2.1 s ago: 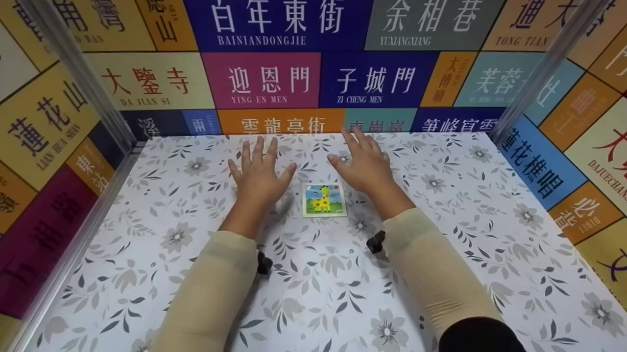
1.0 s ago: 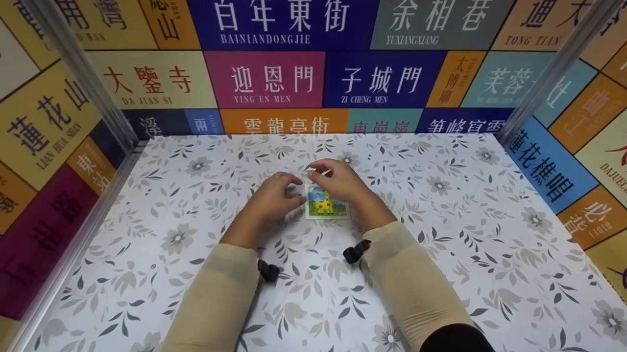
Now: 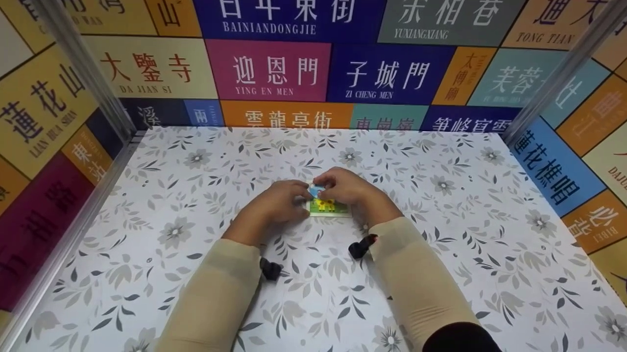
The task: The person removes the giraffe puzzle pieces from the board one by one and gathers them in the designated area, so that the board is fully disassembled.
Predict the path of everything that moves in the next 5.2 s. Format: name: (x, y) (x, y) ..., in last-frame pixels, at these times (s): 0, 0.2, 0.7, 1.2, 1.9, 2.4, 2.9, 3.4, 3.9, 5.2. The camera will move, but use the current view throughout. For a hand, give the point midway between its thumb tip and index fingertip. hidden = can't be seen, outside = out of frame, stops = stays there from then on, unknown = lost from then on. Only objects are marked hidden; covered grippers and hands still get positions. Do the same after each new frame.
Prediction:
blue sky corner puzzle piece: (315, 191) (316, 190) (316, 190) (315, 187) (316, 186) (328, 167) (350, 162) (357, 173) (358, 177) hidden
right hand: (323, 184) (322, 185) (321, 187) (322, 181) (323, 178) (336, 157) (360, 152) (368, 161) (369, 165) (335, 166)

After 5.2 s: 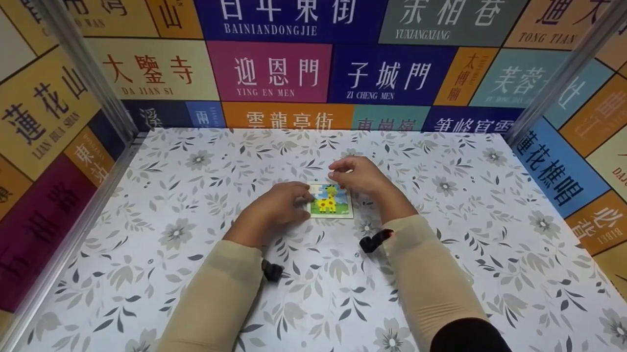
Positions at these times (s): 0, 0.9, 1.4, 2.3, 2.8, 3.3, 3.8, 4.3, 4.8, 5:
giraffe head puzzle piece: (330, 190) (327, 191) (326, 191) (327, 188) (339, 175) (368, 170) (376, 178) stops
right hand: (336, 167) (329, 187) (329, 190) (336, 181) (349, 165) (379, 160) (387, 166) (388, 166) (387, 163) (381, 161)

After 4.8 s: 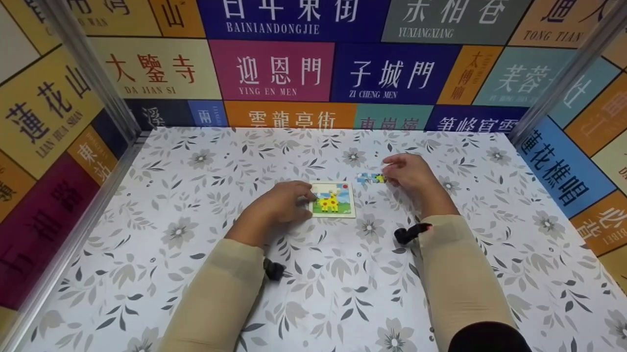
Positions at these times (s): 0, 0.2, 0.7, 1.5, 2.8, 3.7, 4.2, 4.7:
blue corner puzzle piece with red logo: (345, 189) (345, 189) (345, 189) (343, 189) (342, 188) (349, 170) (383, 161) (394, 175)
right hand: (390, 163) (383, 161) (358, 159) (345, 179) (344, 187) (355, 160) (391, 155) (402, 166)

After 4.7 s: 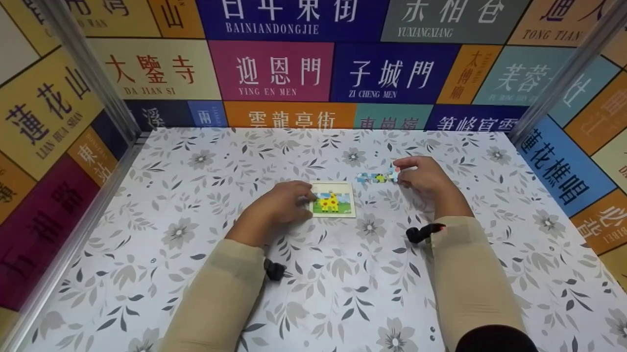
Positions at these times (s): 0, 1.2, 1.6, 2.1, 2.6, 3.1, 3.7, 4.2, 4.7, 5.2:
right hand: (402, 165) (395, 162) (367, 163) (333, 164) (320, 172) (322, 186) (325, 194) (325, 194) (326, 188) (334, 175)

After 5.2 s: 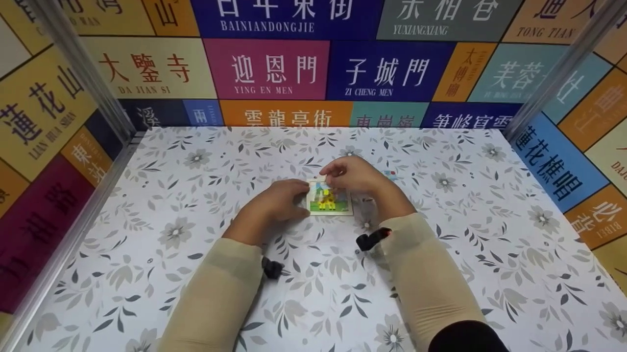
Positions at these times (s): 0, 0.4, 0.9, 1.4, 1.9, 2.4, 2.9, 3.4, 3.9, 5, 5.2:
blue, green and yellow edge puzzle piece: (324, 188) (350, 185) (360, 188) stops
right hand: (330, 173) (359, 170) (369, 174) (370, 175) (370, 173) (355, 172) (341, 173) (329, 177) (334, 190) stops

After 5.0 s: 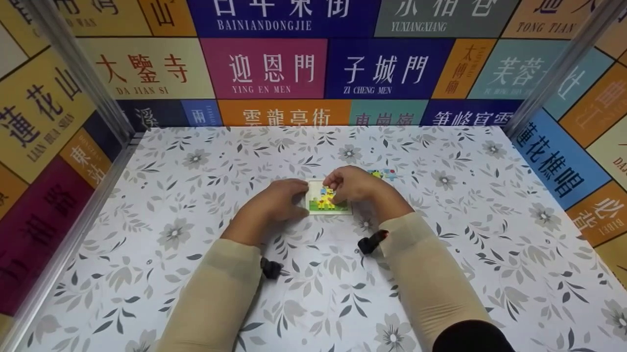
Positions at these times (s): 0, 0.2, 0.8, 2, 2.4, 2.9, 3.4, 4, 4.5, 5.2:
yellow giraffe body puzzle piece: (328, 194) (328, 193) (339, 183) (376, 187) (376, 187) (375, 187) hidden hidden hidden hidden
right hand: (335, 191) (335, 191) (348, 176) (384, 181) (384, 181) (384, 181) (371, 178) (344, 175) (344, 188) (345, 193)

